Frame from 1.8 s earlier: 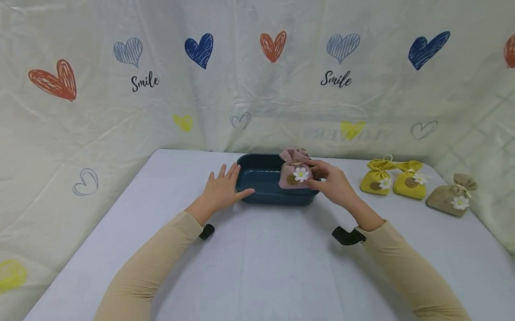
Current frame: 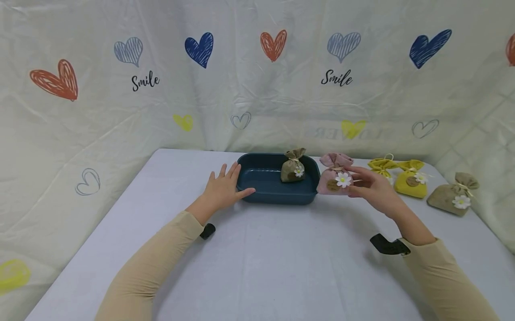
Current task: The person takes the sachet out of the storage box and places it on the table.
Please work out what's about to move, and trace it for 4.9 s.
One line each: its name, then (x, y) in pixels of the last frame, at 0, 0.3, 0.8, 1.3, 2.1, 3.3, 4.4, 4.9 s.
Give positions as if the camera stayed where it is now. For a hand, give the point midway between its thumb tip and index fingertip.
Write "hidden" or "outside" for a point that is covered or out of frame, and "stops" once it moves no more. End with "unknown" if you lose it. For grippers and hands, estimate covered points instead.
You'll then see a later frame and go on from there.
pink sachet with white flower: (334, 177) (340, 178) (349, 180) (359, 182) (375, 191) (395, 205) stops
right hand: (352, 177) (358, 179) (368, 180) (379, 184) (391, 195) (410, 207) (409, 209) (417, 208)

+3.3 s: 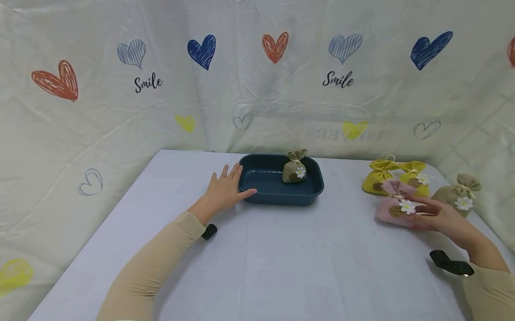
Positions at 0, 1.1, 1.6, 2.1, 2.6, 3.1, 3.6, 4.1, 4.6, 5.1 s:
right hand: (412, 208) (410, 210) (418, 209) (428, 199) (418, 191) (393, 187) (362, 179) (340, 172) (322, 168) (311, 165)

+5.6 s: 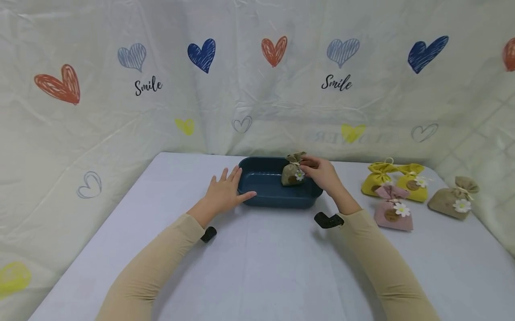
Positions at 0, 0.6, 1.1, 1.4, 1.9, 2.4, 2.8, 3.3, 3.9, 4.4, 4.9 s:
brown burlap sachet with white flower: (293, 171) (293, 171) (293, 171) (288, 172) (284, 174) stops
right hand: (307, 162) (308, 162) (306, 162) (302, 164) (299, 168) stops

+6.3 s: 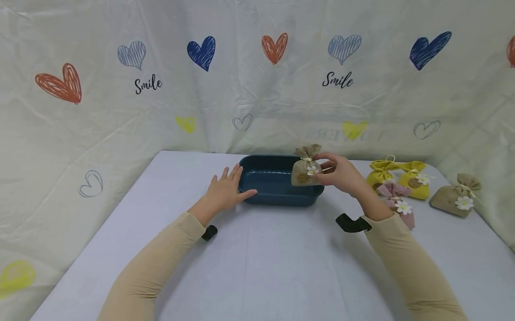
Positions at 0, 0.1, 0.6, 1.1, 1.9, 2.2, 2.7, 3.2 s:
brown burlap sachet with white flower: (306, 169) (308, 168) (320, 170) (335, 174) (357, 184) (363, 188) (381, 187) (396, 186)
right hand: (320, 167) (322, 167) (334, 169) (350, 172) (373, 184) (380, 188) (398, 189) (414, 189)

